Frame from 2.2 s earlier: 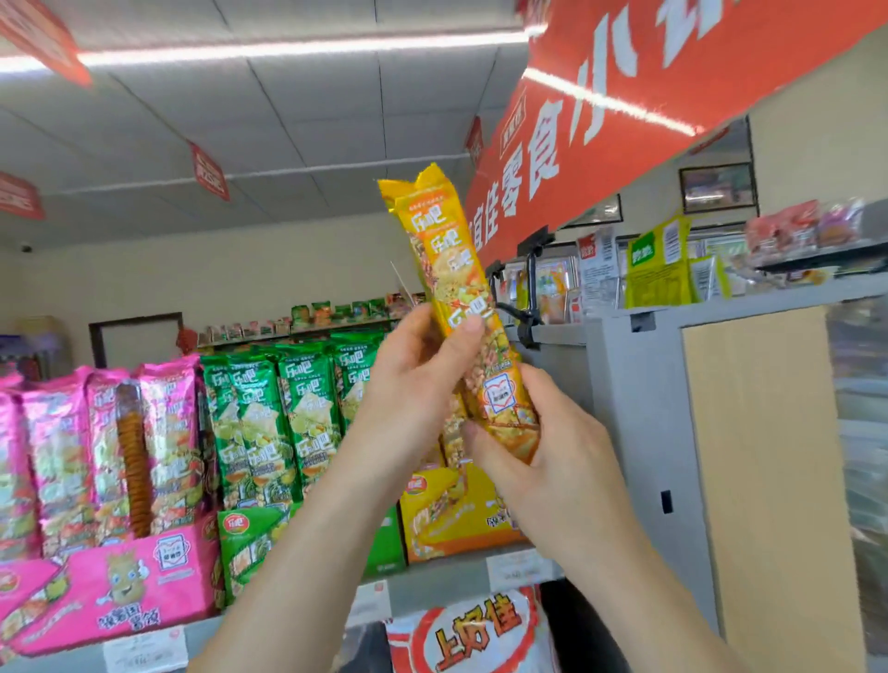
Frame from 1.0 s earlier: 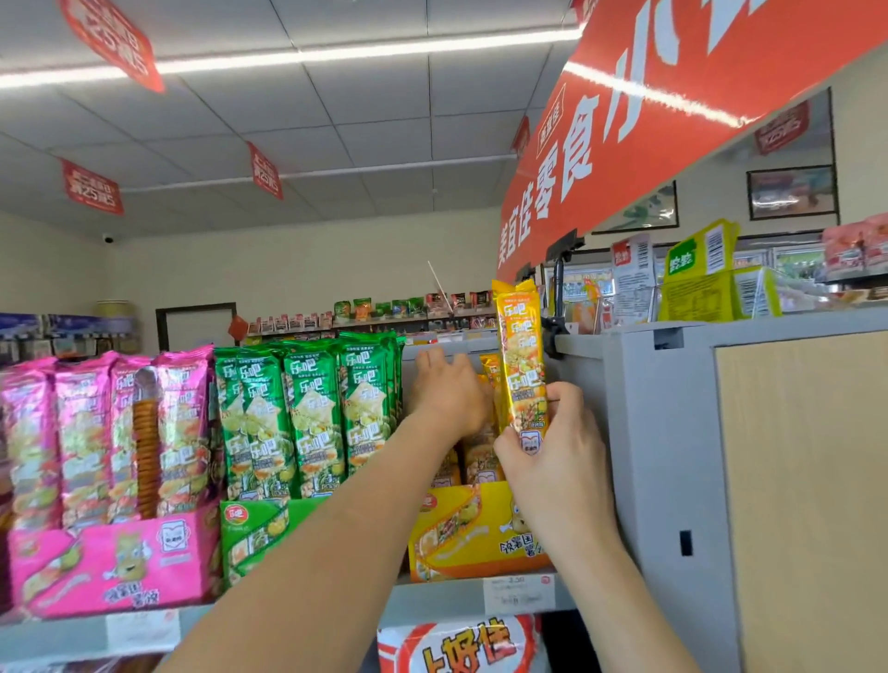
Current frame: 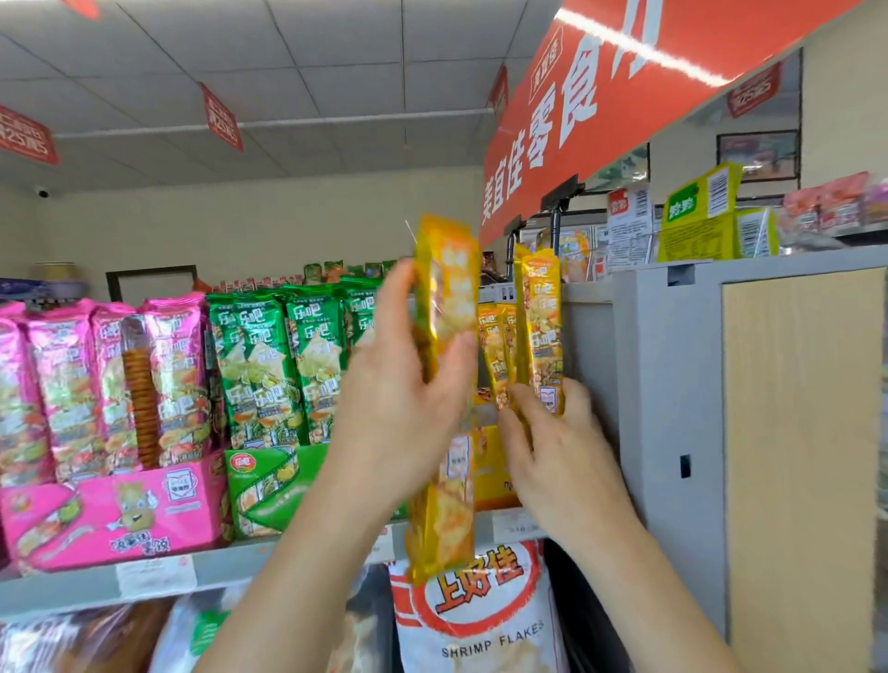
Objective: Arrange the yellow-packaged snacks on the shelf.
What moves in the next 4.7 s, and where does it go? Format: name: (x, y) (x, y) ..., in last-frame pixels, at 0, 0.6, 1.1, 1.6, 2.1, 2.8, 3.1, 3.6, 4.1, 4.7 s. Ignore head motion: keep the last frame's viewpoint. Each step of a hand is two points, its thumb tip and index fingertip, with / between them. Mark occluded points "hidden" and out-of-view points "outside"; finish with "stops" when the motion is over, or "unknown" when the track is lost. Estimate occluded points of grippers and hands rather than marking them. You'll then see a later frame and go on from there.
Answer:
yellow snack packet: (541, 340) (540, 345) (520, 375) stops
yellow snack packet: (445, 400) (442, 488) (458, 482) (486, 578) (454, 560) (487, 536) (482, 538) (563, 504) (527, 516) (495, 487)
left hand: (470, 331)/(428, 259) (460, 398)/(426, 352) (448, 399)/(439, 383) (382, 369)/(447, 359) (396, 380)/(408, 359) (518, 505)/(516, 476) (533, 556)/(529, 521) (515, 604)/(477, 511) (462, 647)/(423, 580) outside/(430, 582)
right hand: (503, 406)/(503, 385) (490, 436)/(507, 366) unknown

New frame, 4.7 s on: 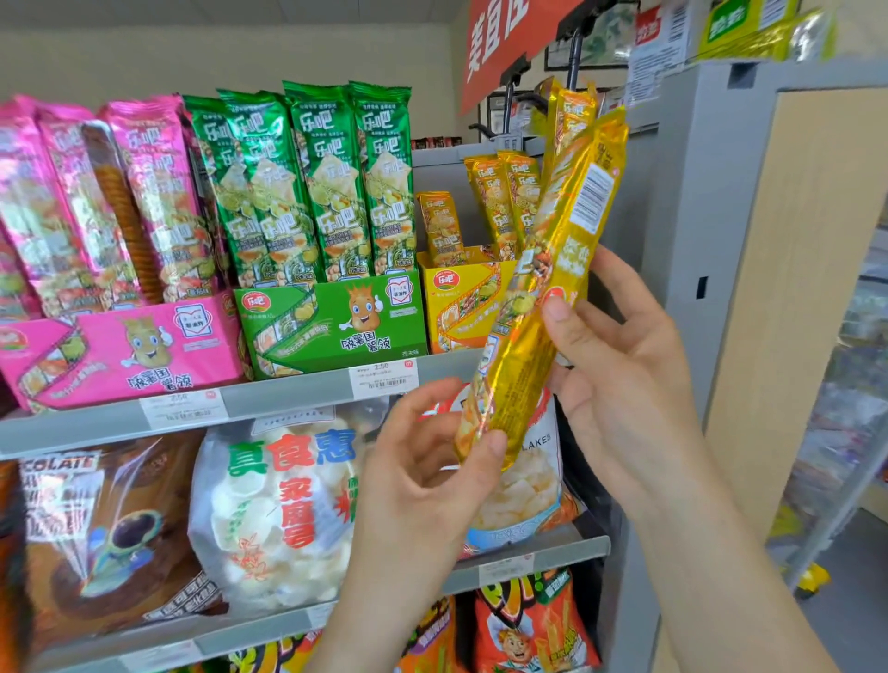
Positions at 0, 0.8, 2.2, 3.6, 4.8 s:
yellow snack packet: (569, 132) (569, 132) (586, 155) (542, 189) (588, 156)
yellow snack packet: (544, 291) (539, 316) (504, 38) (503, 103) (516, 276)
left hand: (511, 442)/(477, 383) (517, 478)/(491, 416) (519, 105)/(467, 27) (507, 117)/outside (498, 138)/(463, 78)
right hand: (545, 306)/(559, 241) (479, 351)/(502, 291) (522, 246)/(571, 175) (531, 232)/(530, 192) (545, 334)/(505, 311)

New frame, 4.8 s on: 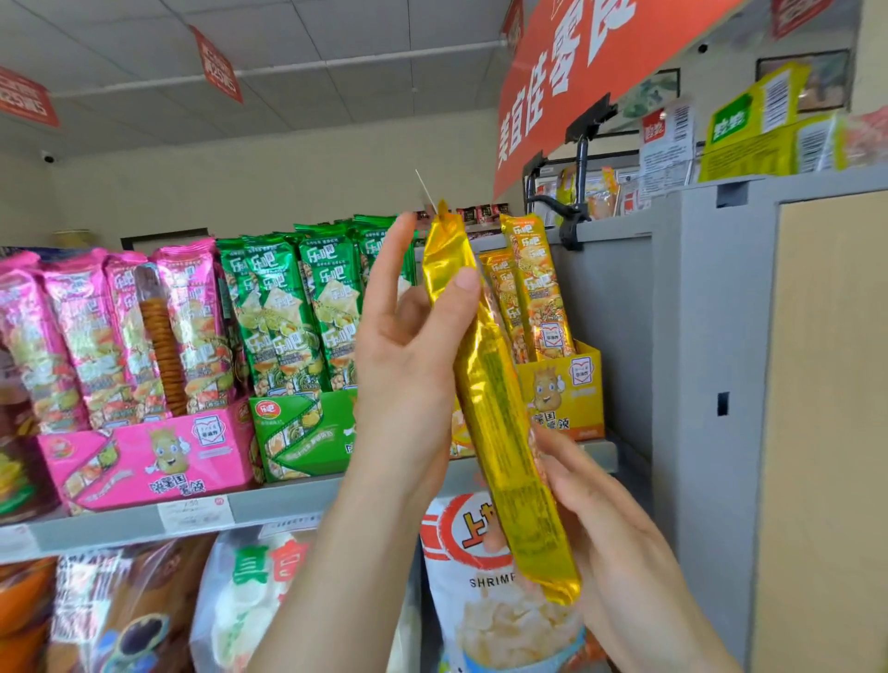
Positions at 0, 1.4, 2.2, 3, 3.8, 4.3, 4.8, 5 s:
yellow snack packet: (497, 405) (489, 301) (511, 295) (512, 290) (471, 248) (479, 299) (496, 306) (492, 298)
left hand: (471, 276)/(440, 220) (551, 378)/(528, 336) (528, 390)/(545, 367) (540, 323)/(491, 257) (490, 252)/(454, 223) (493, 320)/(451, 284) (500, 332)/(479, 289) (496, 330)/(487, 294)
right hand: (527, 471)/(495, 432) (528, 520)/(541, 450) (506, 481)/(524, 424) (511, 451)/(565, 386) (527, 310)/(550, 293) (529, 319)/(554, 309) (532, 317)/(560, 316) (525, 327)/(557, 326)

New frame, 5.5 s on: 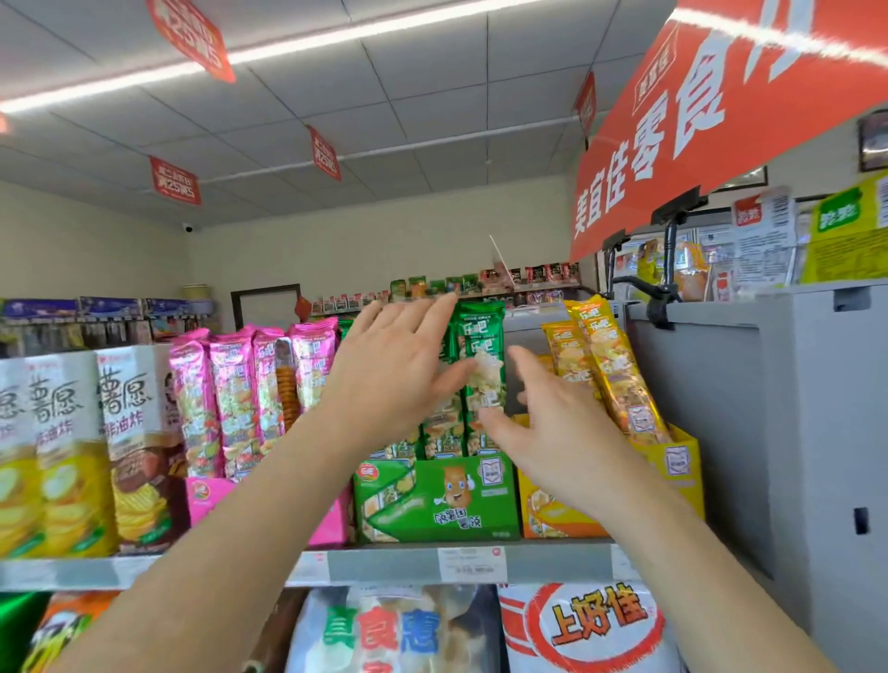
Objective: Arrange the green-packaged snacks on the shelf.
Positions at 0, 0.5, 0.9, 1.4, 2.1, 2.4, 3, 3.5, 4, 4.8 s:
green snack packet: (483, 377) (449, 385) (520, 269) (381, 571) outside outside outside (611, 668) (620, 649) (573, 530)
left hand: (476, 354)/(451, 290) (425, 373)/(407, 305) (426, 383)/(420, 302) (389, 493)/(400, 514) (310, 548)/(307, 576) (312, 546)/(333, 542) (393, 517)/(418, 517) (617, 598)/(556, 535) (615, 629)/(580, 575) (669, 656)/(623, 593)
right hand: (476, 399)/(487, 358) (432, 419)/(450, 344) (506, 273)/(528, 214) (381, 570)/(410, 497) outside outside outside outside outside outside/(645, 632)

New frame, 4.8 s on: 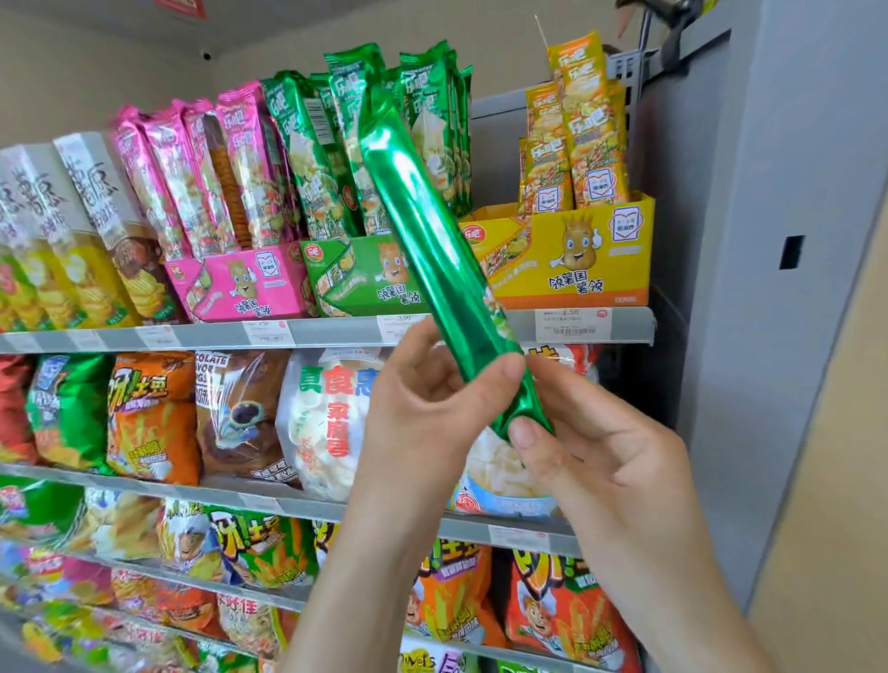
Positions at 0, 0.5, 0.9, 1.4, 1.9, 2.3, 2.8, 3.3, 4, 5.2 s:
green snack packet: (447, 264) (425, 282) (434, 277) (370, 219) outside (397, 51) (370, 144) (350, 139) stops
green snack packet: hidden hidden hidden hidden hidden hidden hidden (408, 117) outside (483, 366)
left hand: (521, 370)/(503, 328) (484, 378)/(505, 341) (472, 336)/(492, 340) (411, 309)/(354, 244) (420, 230)/(429, 224) (410, 244)/(399, 243) (334, 148)/(332, 116) (349, 73)/(349, 62) (357, 99)/(326, 76) (382, 168)/(412, 215)
right hand: (506, 439)/(513, 357) (487, 432)/(518, 379) (490, 419)/(522, 387) (448, 382)/(466, 342) (448, 42)/outside (381, 69)/outside (367, 191)/(359, 34) (430, 26)/outside outside (472, 373)/(447, 358)

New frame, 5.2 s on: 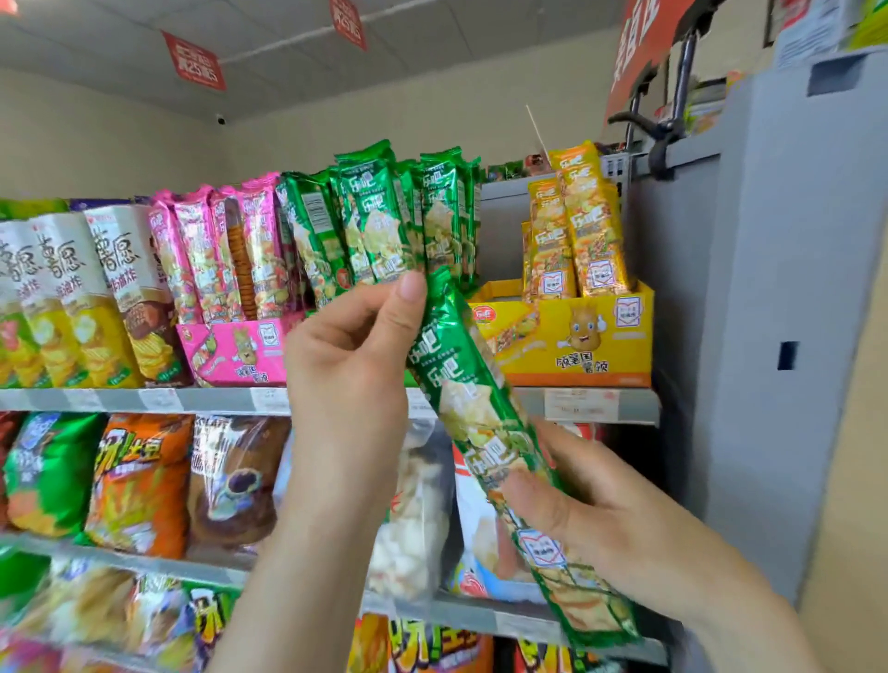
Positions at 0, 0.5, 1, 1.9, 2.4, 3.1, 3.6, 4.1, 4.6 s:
green snack packet: (511, 465) (543, 438) (519, 471) hidden hidden (333, 368) (373, 329) (393, 322) (417, 306)
left hand: (417, 273)/(443, 317) (484, 302)/(467, 361) (469, 310)/(406, 282) unknown
right hand: (499, 471)/(467, 445) (557, 524)/(536, 467) (593, 551)/(539, 468) unknown

